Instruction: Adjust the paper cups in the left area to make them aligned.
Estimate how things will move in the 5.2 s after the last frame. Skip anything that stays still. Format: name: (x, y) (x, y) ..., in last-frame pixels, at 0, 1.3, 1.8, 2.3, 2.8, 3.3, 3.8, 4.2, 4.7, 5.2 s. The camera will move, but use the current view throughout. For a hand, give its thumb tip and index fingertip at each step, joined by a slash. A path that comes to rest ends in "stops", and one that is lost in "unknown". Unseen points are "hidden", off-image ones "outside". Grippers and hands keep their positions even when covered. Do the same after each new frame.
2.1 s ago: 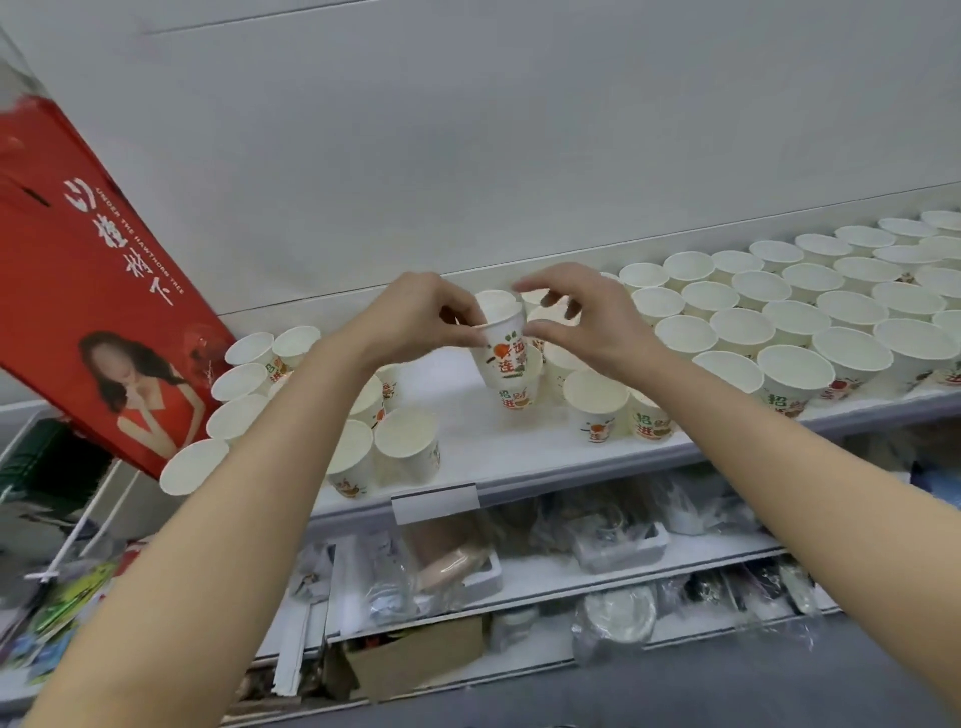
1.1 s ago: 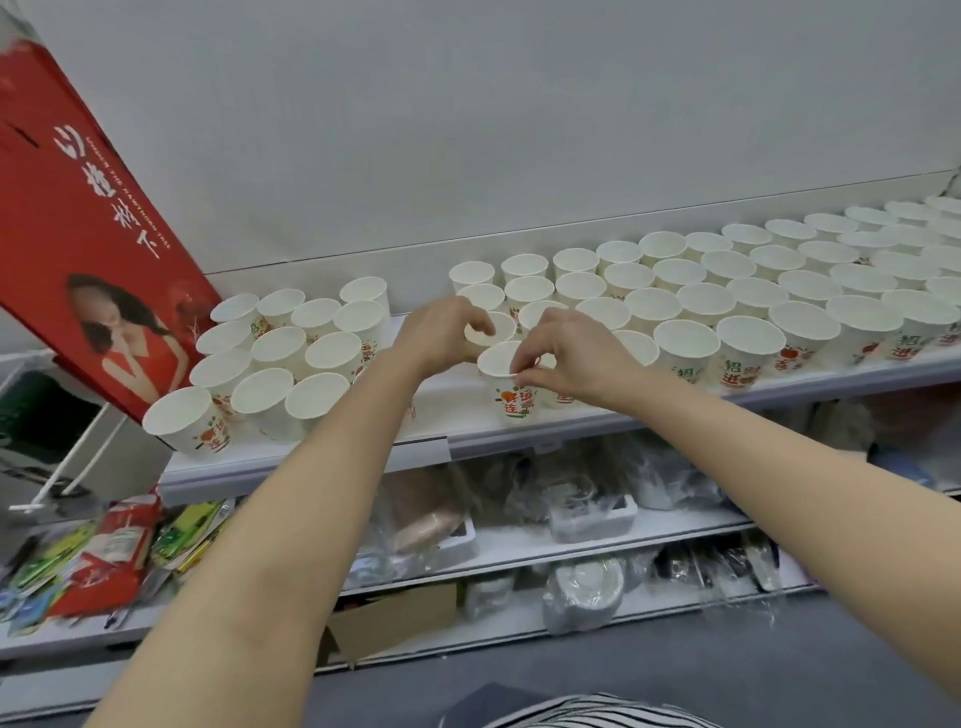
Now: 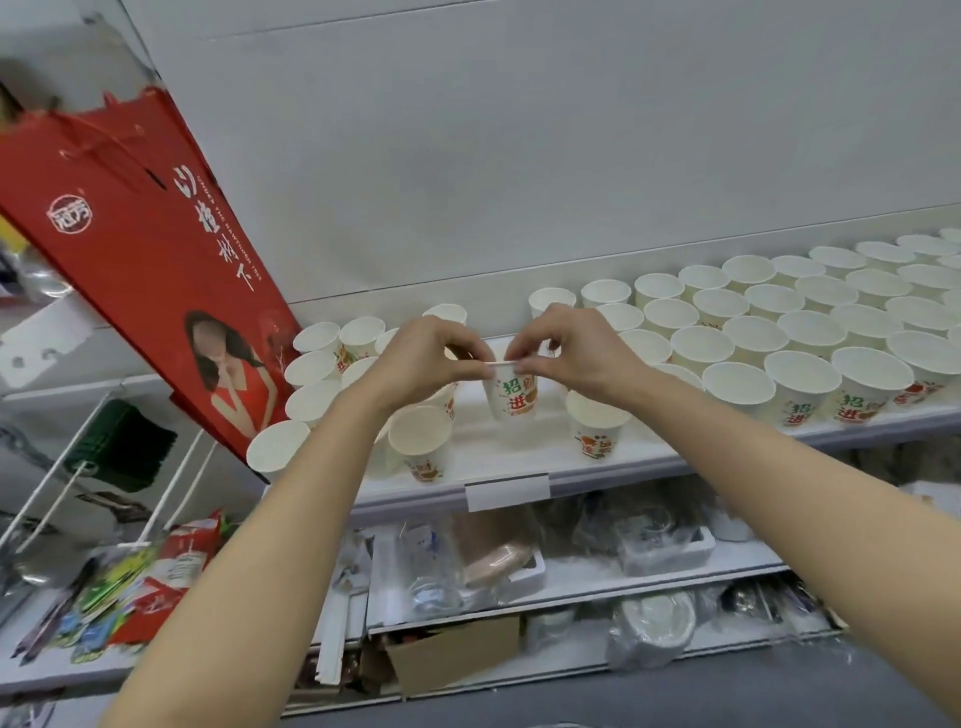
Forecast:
white printed paper cup: (512, 390) (511, 314) stops
white printed paper cup: hidden (468, 346) (517, 349) (523, 354) (517, 352) (522, 356) (519, 357) (516, 357) (521, 345) (521, 345)
white printed paper cup: (444, 315) (444, 315) (451, 335) (473, 333) (467, 323) stops
white printed paper cup: (441, 401) (441, 401) (441, 401) (441, 401) (426, 394) (464, 379) (472, 365) (465, 358) stops
white printed paper cup: (420, 443) (420, 443) (420, 443) (420, 443) (420, 443) (420, 443) (420, 443) (425, 447) (478, 438) (506, 412)
left hand: (492, 372)/(491, 364) (453, 343)/(459, 337) (439, 340)/(445, 341) (463, 339)/(469, 337) (392, 394)/(420, 387) (437, 379)/(467, 368) (467, 361)/(471, 354) (440, 466)/(423, 443) (478, 407)/(472, 412) (390, 445)/(380, 435)
right hand: (512, 367)/(506, 359) (482, 341)/(476, 332) (529, 339)/(527, 334) (535, 355)/(532, 354) (526, 357)/(523, 353) (539, 352)/(533, 352) (534, 352)/(528, 353) (514, 359)/(510, 357) (487, 408)/(486, 396) (527, 395)/(525, 390)

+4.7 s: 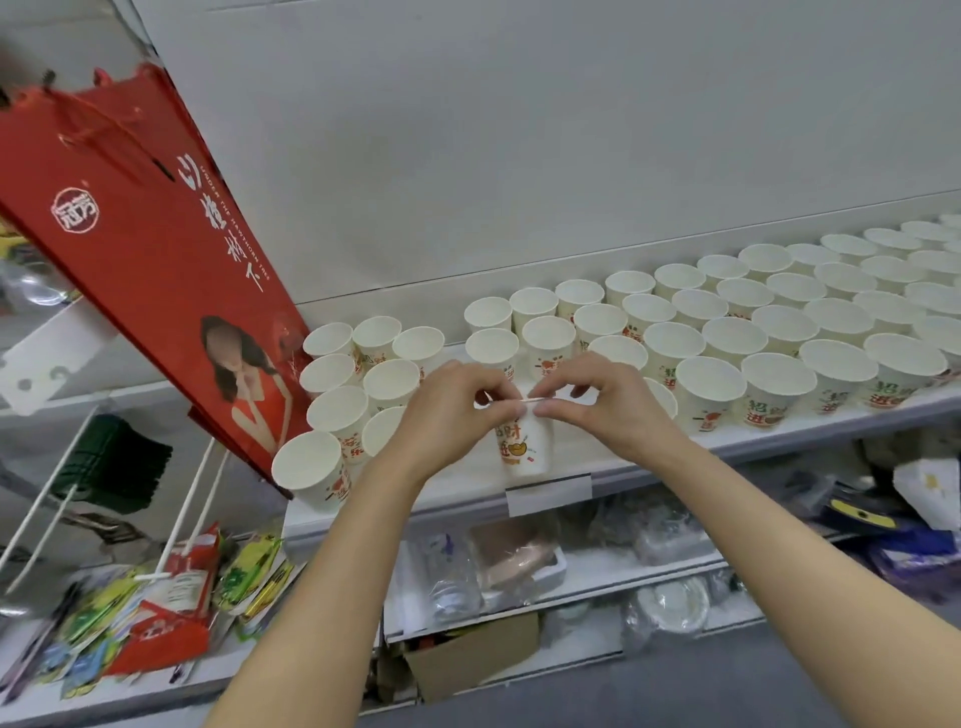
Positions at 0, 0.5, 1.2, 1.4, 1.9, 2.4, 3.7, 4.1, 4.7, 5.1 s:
white printed paper cup: (524, 437) (551, 408) (569, 397) (564, 405) (562, 392) (556, 386) hidden hidden (574, 370) (574, 370)
white printed paper cup: hidden (405, 438) (514, 406) (517, 405) (519, 399) (520, 396) (502, 401) stops
white printed paper cup: (419, 348) (419, 348) (419, 348) (419, 348) (419, 348) (419, 348) (408, 350) (427, 342) (420, 326) (420, 326)
white printed paper cup: (392, 384) (392, 384) (392, 384) (392, 384) (392, 384) (392, 384) (397, 406) (404, 407) (415, 385) (418, 373)
left hand: (525, 405)/(519, 411) (426, 449)/(414, 439) (510, 412)/(508, 406) (514, 409)/(512, 402) (516, 401)/(513, 391) (529, 399)/(518, 384) (386, 401)/(390, 404) (395, 410)/(399, 411) (416, 382)/(422, 379) (404, 367)/(414, 366)
right hand: (534, 406)/(532, 393) (575, 390)/(574, 385) (593, 388)/(589, 387) (584, 403)/(579, 384) (578, 393)/(568, 378) (567, 387)/(567, 375) (416, 364)/(415, 348) (443, 335)/(435, 337) (437, 397)/(429, 386) (436, 375)/(431, 373)

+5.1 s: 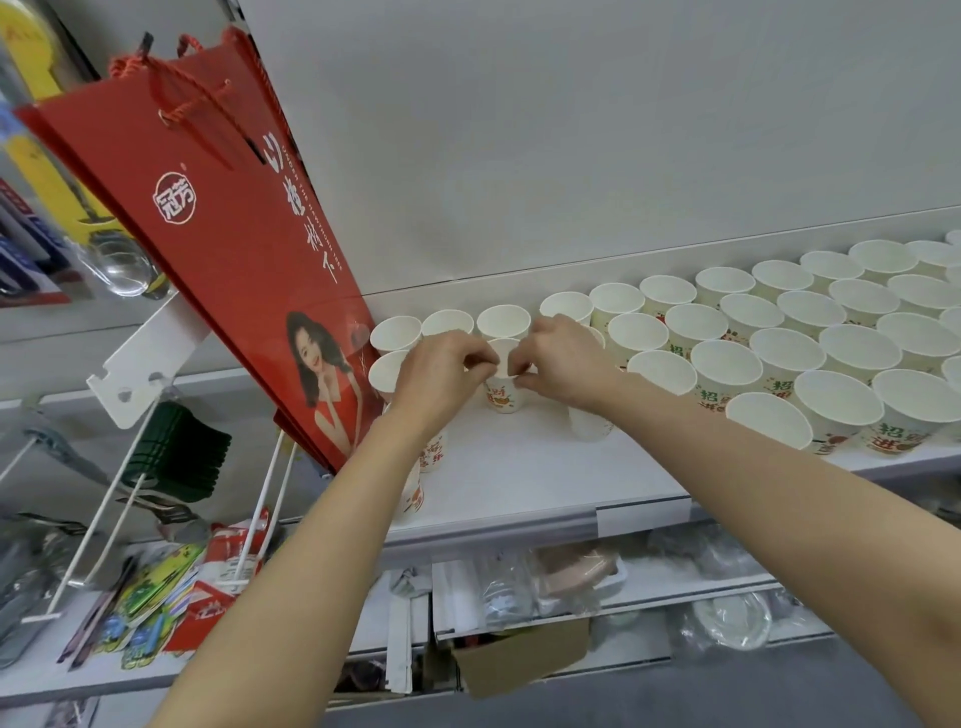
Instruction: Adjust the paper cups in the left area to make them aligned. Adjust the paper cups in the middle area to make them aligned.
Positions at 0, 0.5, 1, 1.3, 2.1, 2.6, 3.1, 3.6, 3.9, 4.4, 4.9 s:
white printed paper cup: (758, 456) (758, 456) (758, 456) (758, 456) (758, 456) (758, 456) (758, 456) (773, 449) (782, 444) (762, 436) (752, 448)
white printed paper cup: (503, 377) (519, 371) (528, 387) (528, 387) hidden hidden hidden hidden hidden hidden hidden
white printed paper cup: (447, 324) (465, 339) (544, 333) (592, 384) (690, 439) (698, 444) (696, 436) stops
white printed paper cup: (429, 447) (429, 447) (429, 447) (429, 447) (429, 447) (432, 426) (601, 461) (641, 460) (640, 452) (621, 450) (619, 449)
left hand: (485, 368)/(496, 367) (446, 344)/(455, 338) (537, 329)/(526, 325) (606, 363)/(603, 349) (660, 416)/(654, 399) (447, 430)/(439, 426) (597, 451)/(593, 452) (644, 463)/(639, 450) (646, 458)/(639, 446) (633, 450)/(625, 450) (634, 462)/(621, 444)
right hand: (518, 378)/(512, 375) (531, 373)/(524, 360) (549, 322)/(545, 284) (634, 372)/(638, 363) (710, 424)/(712, 421) (726, 459)/(731, 455) (729, 453)/(731, 447) (719, 459)/(712, 438) (804, 458)/(800, 430) (806, 445)/(802, 444) (717, 444)/(719, 431)

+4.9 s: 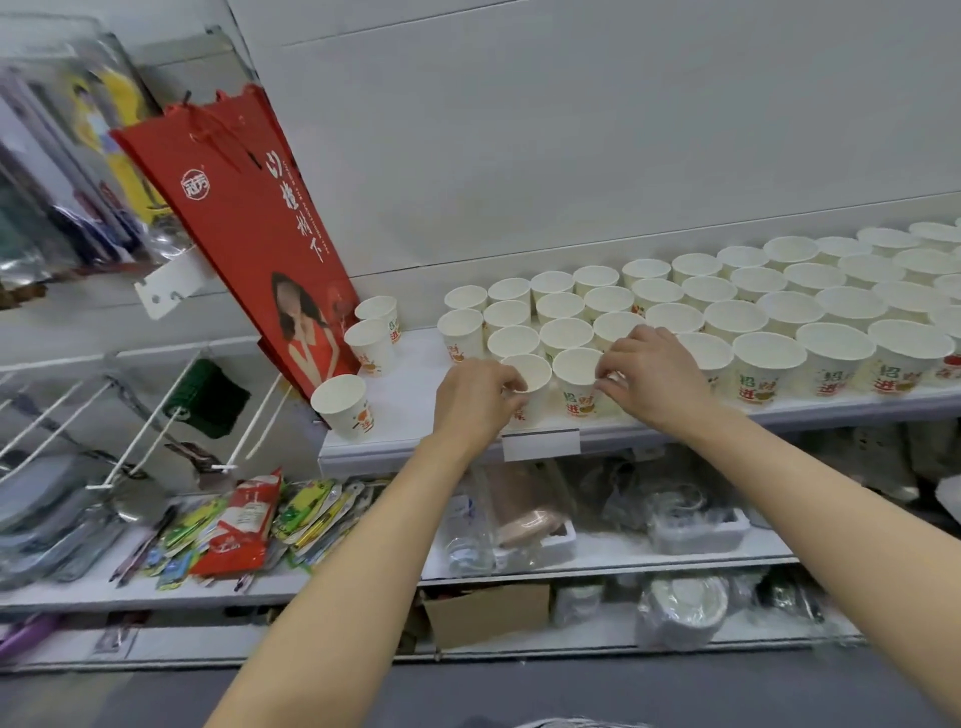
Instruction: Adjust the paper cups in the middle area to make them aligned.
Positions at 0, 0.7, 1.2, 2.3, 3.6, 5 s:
white printed paper cup: (625, 386) hidden hidden (587, 368) stops
white printed paper cup: (344, 407) (418, 392) (459, 363) (468, 354) stops
white printed paper cup: (371, 347) (371, 347) (383, 337) (448, 407) (471, 396) (470, 389)
white printed paper cup: (378, 314) (378, 314) (378, 314) (378, 314) (378, 314) (426, 284)
left hand: (527, 393)/(522, 381) (418, 402)/(413, 397) (378, 350)/(396, 320) (429, 407)/(425, 401) (461, 397)/(465, 391) (425, 289)/(421, 299)
right hand: (594, 381)/(599, 372) (498, 365)/(496, 356) (471, 367)/(468, 363) (470, 359)/(464, 348) (501, 390)/(490, 387) (485, 346)/(497, 324)

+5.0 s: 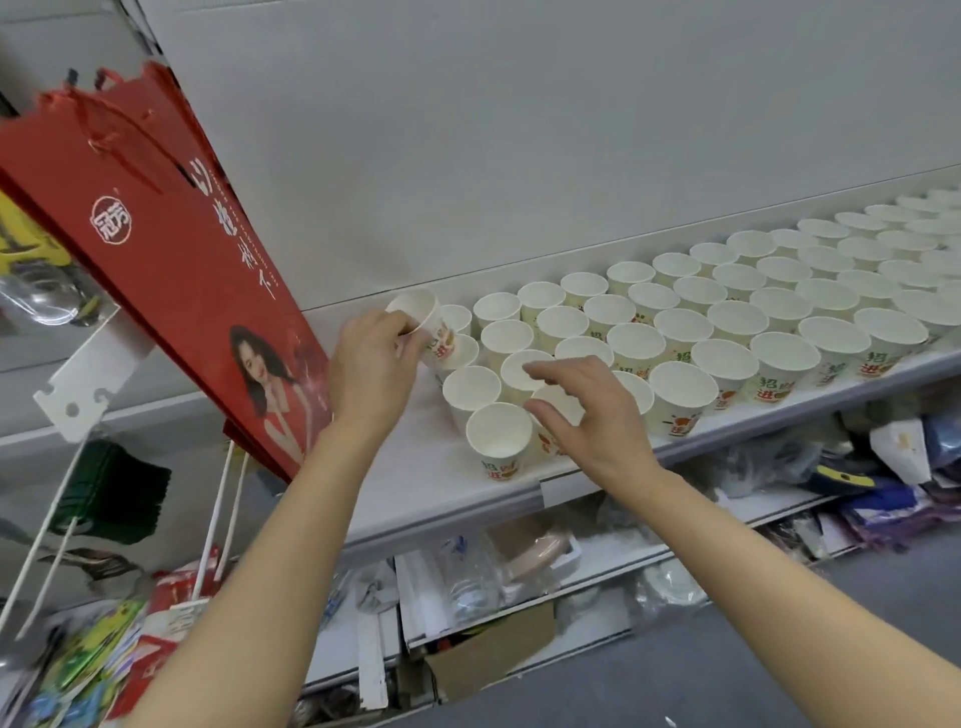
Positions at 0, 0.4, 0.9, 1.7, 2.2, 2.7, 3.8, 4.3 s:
white printed paper cup: (500, 441) (500, 441) (500, 441) (495, 442) (495, 442) (497, 442) outside outside
white printed paper cup: (419, 323) (642, 397) (856, 455) (706, 455) (611, 464) (586, 469) outside outside
left hand: (420, 330)/(414, 340) (634, 408)/(616, 408) (688, 421)/(667, 392) (519, 464)/(478, 418) (519, 465)/(482, 445) (524, 459)/(489, 446) outside/(935, 385) outside
right hand: (527, 396)/(529, 366) (602, 426)/(664, 347) (786, 469)/(862, 405) (664, 476)/(711, 406) (582, 483)/(622, 411) (556, 486)/(599, 418) outside outside

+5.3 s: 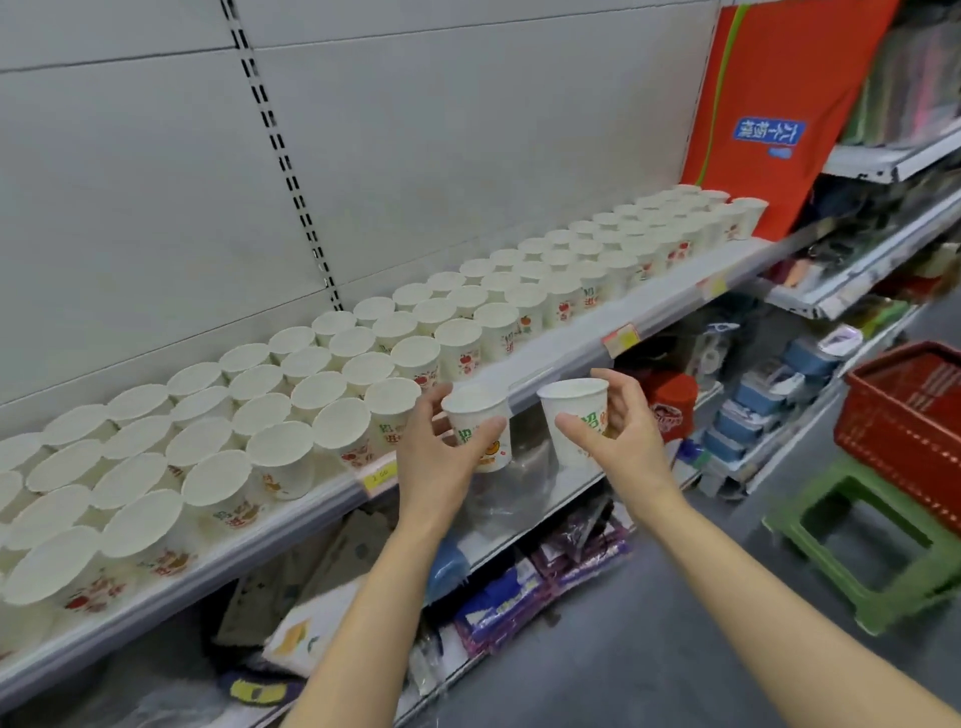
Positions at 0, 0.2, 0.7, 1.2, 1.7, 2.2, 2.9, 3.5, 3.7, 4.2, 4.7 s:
white printed paper cup: (479, 426) (481, 395) (465, 375) (452, 376) (450, 374) (445, 380) (453, 372) stops
white printed paper cup: (575, 419) (564, 378) (517, 352) (500, 354) (500, 350) (494, 358) stops
white printed paper cup: (392, 411) (392, 411) (392, 411) (392, 411) (392, 411) (392, 411) (396, 403) (396, 403) (394, 403) (394, 402) (406, 390)
left hand: (501, 415)/(455, 379) (510, 389)/(455, 352) (485, 377)/(443, 341) (475, 380)/(427, 355) (467, 380)/(455, 382) (467, 378)/(452, 367) (357, 433)/(353, 424) (360, 432)/(358, 429) (357, 432)/(358, 433) (288, 468)/(281, 442) (300, 453)/(298, 455)
right hand: (557, 417)/(588, 371) (547, 381)/(575, 333) (506, 364)/(521, 318) (490, 363)/(504, 321) (496, 364)/(503, 327) (496, 361)/(498, 353) (408, 414)/(397, 399) (402, 409)/(400, 409) (401, 406)/(397, 408) (381, 423)/(367, 406) (354, 435)/(358, 432)

